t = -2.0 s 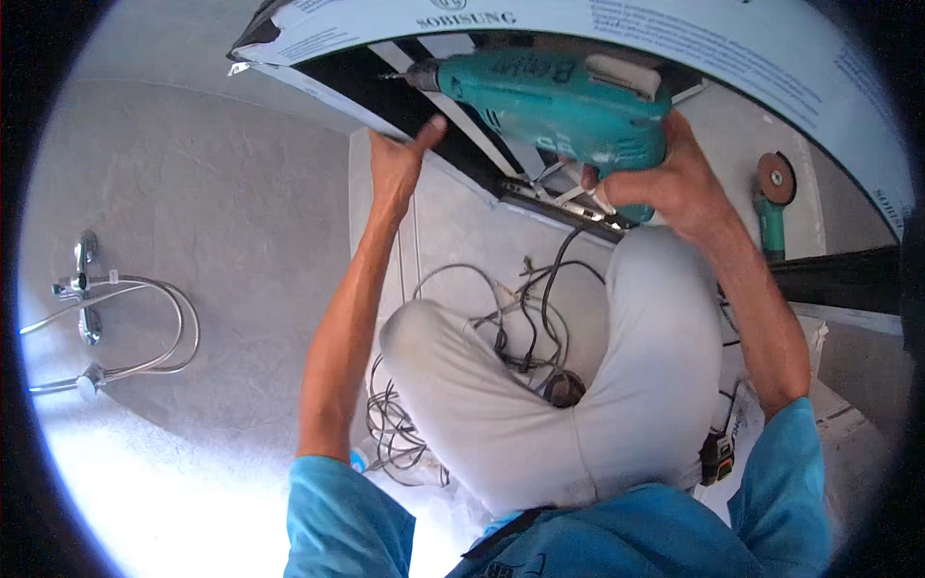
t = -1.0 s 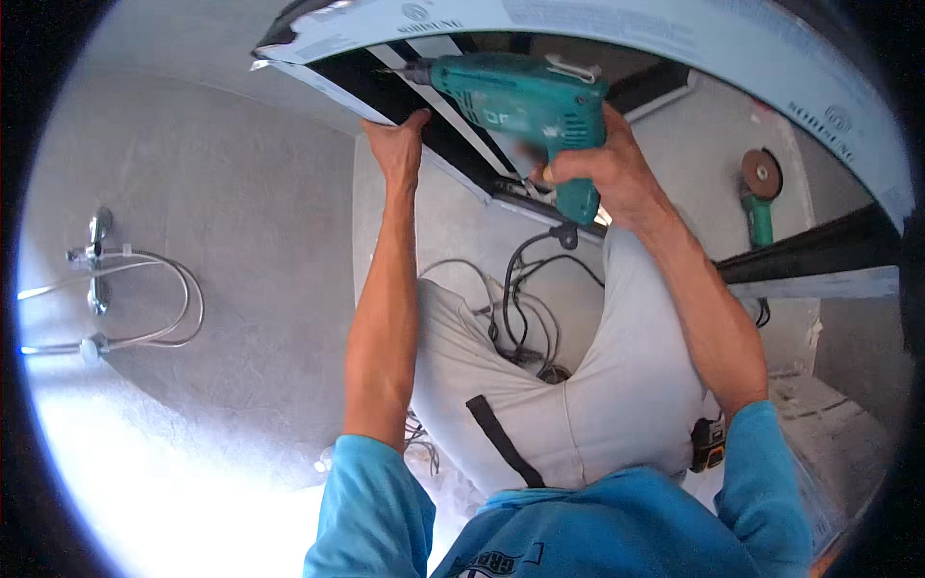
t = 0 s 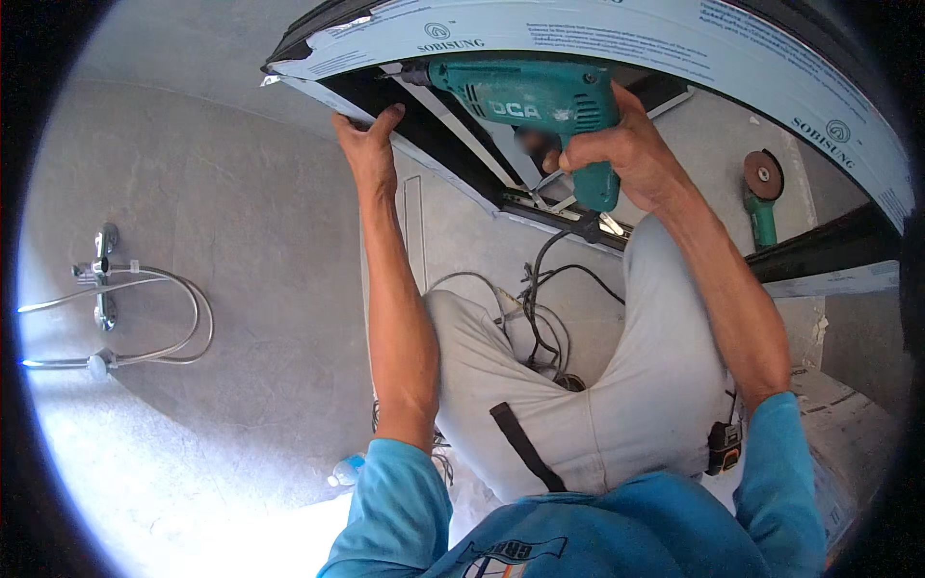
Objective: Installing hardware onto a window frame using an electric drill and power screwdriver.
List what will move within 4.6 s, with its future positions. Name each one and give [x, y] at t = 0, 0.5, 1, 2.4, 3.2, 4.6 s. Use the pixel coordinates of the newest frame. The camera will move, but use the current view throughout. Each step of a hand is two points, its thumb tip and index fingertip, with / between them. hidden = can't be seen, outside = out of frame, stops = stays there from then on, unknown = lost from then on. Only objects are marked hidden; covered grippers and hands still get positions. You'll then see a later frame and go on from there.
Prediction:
green corded electric drill: [532, 101] [533, 103] [525, 106] [509, 115] [571, 107] [655, 304]
left hand: [402, 110]/[364, 96] [405, 108]/[371, 94] [397, 108]/[367, 93] [324, 102]/[335, 80] [331, 94]/[346, 73] [407, 108]/[367, 97]
right hand: [577, 159]/[540, 101] [577, 165]/[542, 104] [571, 162]/[535, 101] [557, 164]/[533, 108] [563, 148]/[540, 106] [633, 355]/[636, 350]

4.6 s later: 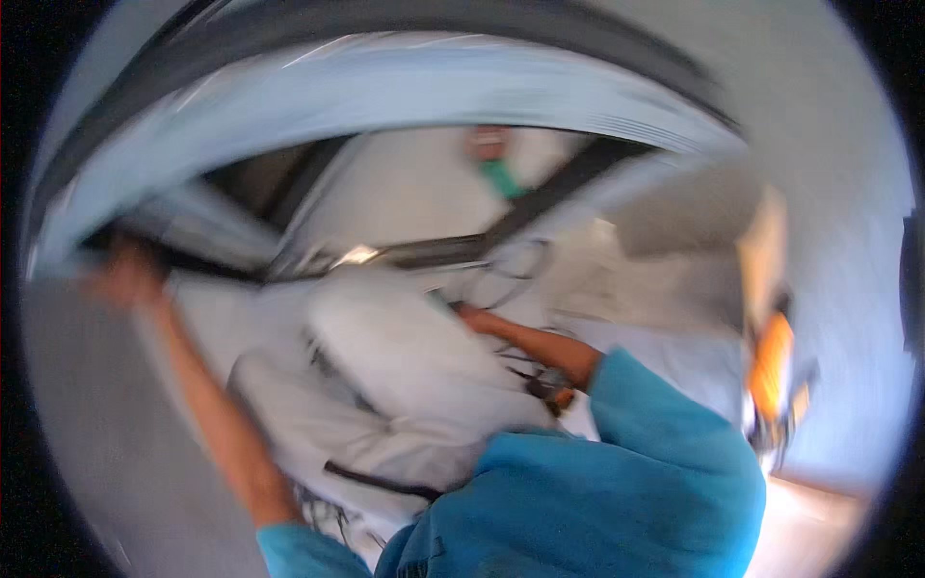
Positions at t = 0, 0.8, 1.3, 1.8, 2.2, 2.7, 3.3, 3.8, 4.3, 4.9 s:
green corded electric drill: [442, 299] [399, 333] [399, 333] [399, 333] [399, 333] [399, 333] hidden hidden hidden hidden
orange cordless screwdriver: [770, 361] [770, 361] [793, 345] [594, 361] [313, 228] [223, 205] [213, 202] [216, 197] stops
left hand: [155, 233]/[121, 237] [123, 241]/[100, 261] [137, 226]/[85, 246] [120, 248]/[84, 248] [124, 249]/[97, 233] [125, 253]/[97, 243] [123, 234]/[83, 251] [122, 233]/[81, 250] [128, 237]/[82, 250] [128, 236]/[143, 204]
right hand: [450, 351]/[450, 345] [729, 373]/[734, 339] [679, 334]/[681, 305] [559, 390]/[542, 357] [284, 278]/[273, 260] [211, 244]/[203, 224] [200, 247]/[192, 226] [203, 262]/[193, 249] [204, 260]/[196, 246] [203, 249]/[190, 235]

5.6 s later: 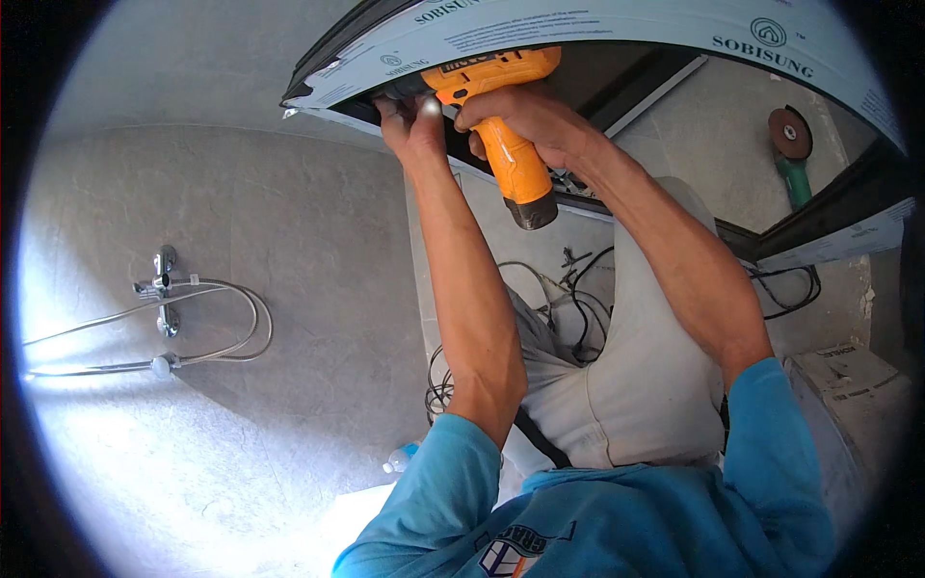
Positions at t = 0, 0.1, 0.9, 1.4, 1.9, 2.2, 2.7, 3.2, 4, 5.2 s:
orange cordless screwdriver: [488, 78] [493, 77] [507, 74] [507, 72] [513, 77] [503, 75] [503, 81] [508, 79] [566, 73] [522, 75]
left hand: [409, 89]/[389, 76] [416, 90]/[390, 76] [412, 86]/[388, 74] [405, 86]/[391, 69] [381, 96]/[381, 72] [396, 91]/[395, 72] [384, 93]/[389, 71] [375, 95]/[377, 70] [379, 96]/[379, 85] [394, 92]/[403, 75]
right hand: [461, 123]/[454, 109] [462, 124]/[455, 109] [478, 117]/[471, 106] [479, 118]/[472, 109] [487, 118]/[477, 106] [484, 118]/[474, 108] [483, 118]/[473, 110] [481, 114]/[475, 112] [544, 102]/[522, 87] [497, 113]/[482, 97]

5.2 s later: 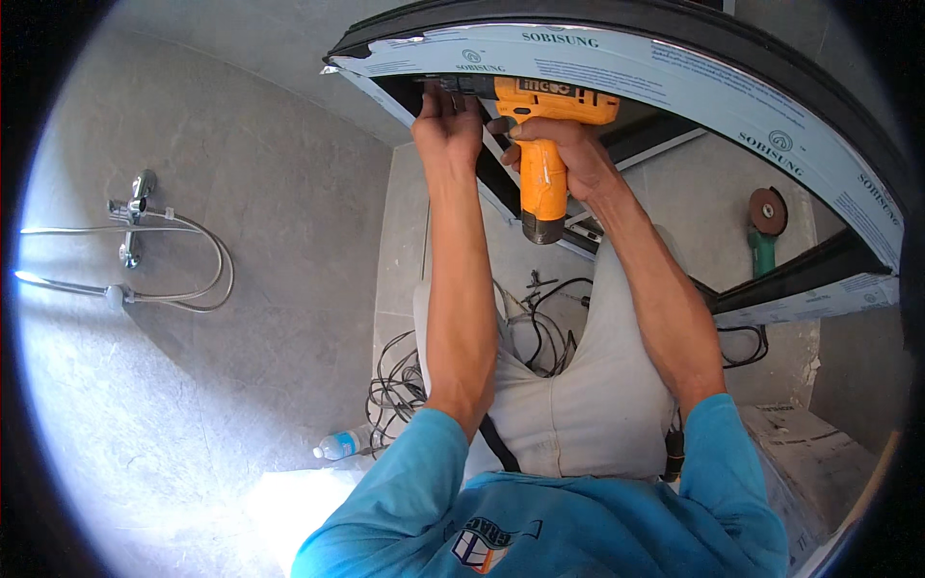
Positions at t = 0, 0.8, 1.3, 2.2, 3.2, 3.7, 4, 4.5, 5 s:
orange cordless screwdriver: [552, 105] [569, 108] [542, 104] [539, 104] [544, 102] [554, 107] [587, 131] [606, 129] [638, 258]
left hand: [422, 85]/[435, 71] [407, 82]/[419, 74] [409, 82]/[418, 60] [417, 80]/[422, 70] [412, 86]/[410, 72] [416, 87]/[416, 66] [418, 92]/[410, 76] [420, 78]/[421, 65] [461, 155]/[476, 143]
right hand: [522, 133]/[508, 114] [537, 133]/[520, 108] [508, 137]/[499, 116] [505, 140]/[498, 119] [506, 133]/[498, 118] [511, 146]/[505, 127] [551, 171]/[544, 145] [579, 174]/[569, 146] [610, 313]/[589, 258]

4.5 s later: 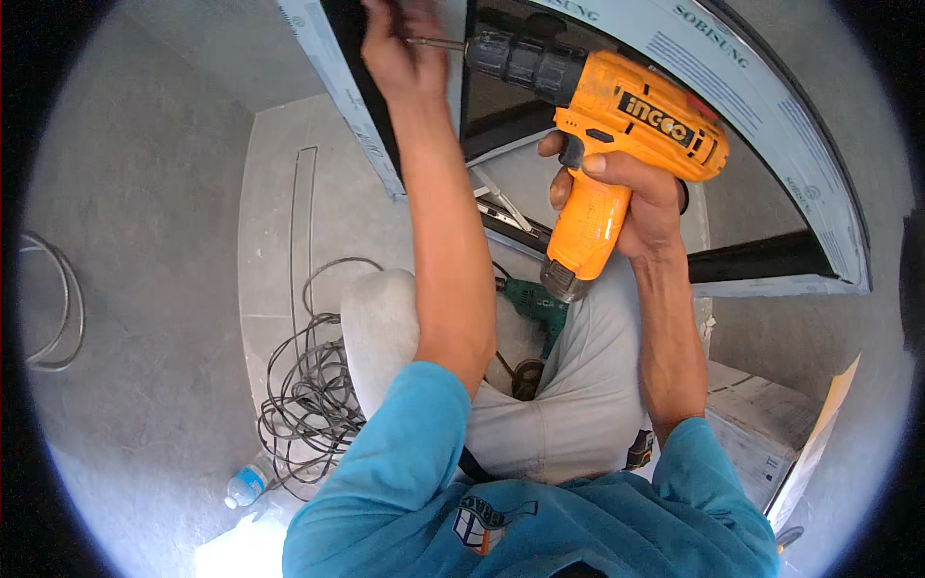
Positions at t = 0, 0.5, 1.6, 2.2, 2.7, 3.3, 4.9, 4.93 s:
green corded electric drill: [541, 305] [541, 305] [541, 305] [541, 305] [541, 305] [541, 305] [586, 133] [588, 130]
orange cordless screwdriver: [633, 123] [637, 259] [660, 346] [665, 344] [461, 406] [479, 260] hidden hidden
left hand: [355, 10]/outside [433, 113]/[439, 101] [717, 379]/[723, 367] [594, 266]/[612, 279] [163, 194]/[236, 116] [387, 220]/[421, 227] [382, 103]/[328, 80] [372, 83]/[311, 64]
right hand: [597, 164]/[568, 126] [613, 317]/[573, 254] [644, 358]/[633, 333] [624, 372]/[620, 324] [436, 346]/[382, 272] [490, 260]/[460, 211] [590, 205]/[577, 150] [594, 195]/[581, 141]

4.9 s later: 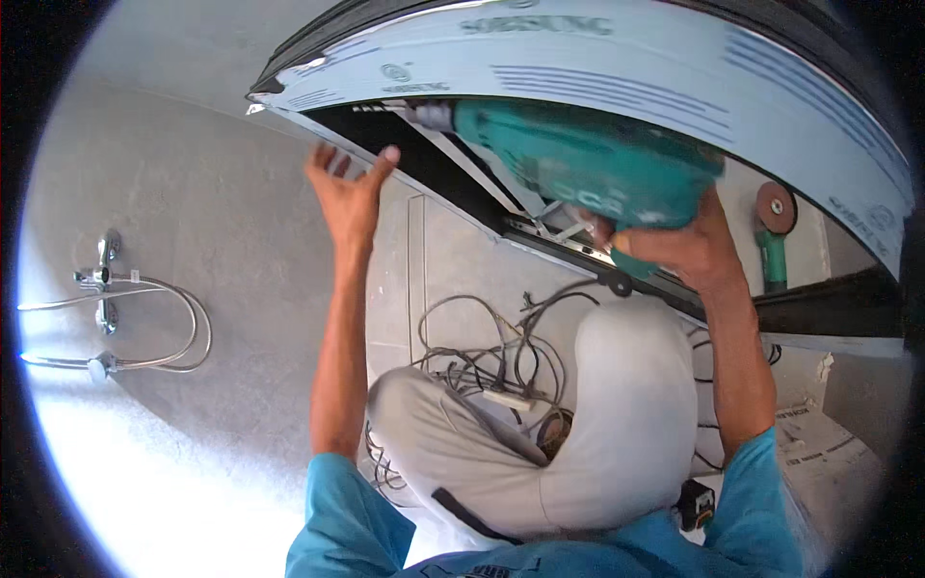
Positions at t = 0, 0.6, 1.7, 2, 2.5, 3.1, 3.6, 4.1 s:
green corded electric drill: [593, 166] [514, 146] [494, 142] [491, 139] [482, 141] [481, 138] stops
left hand: [409, 155]/[360, 144] [401, 130]/[352, 119] [401, 127]/[357, 119] [403, 126]/[357, 119] [408, 126]/[361, 124] stops
right hand: [619, 241]/[603, 176] [543, 204]/[523, 147] [540, 192]/[527, 138] [544, 192]/[527, 143] [550, 190]/[533, 132] [552, 185]/[537, 129] [547, 186]/[538, 129] [555, 180]/[541, 129]

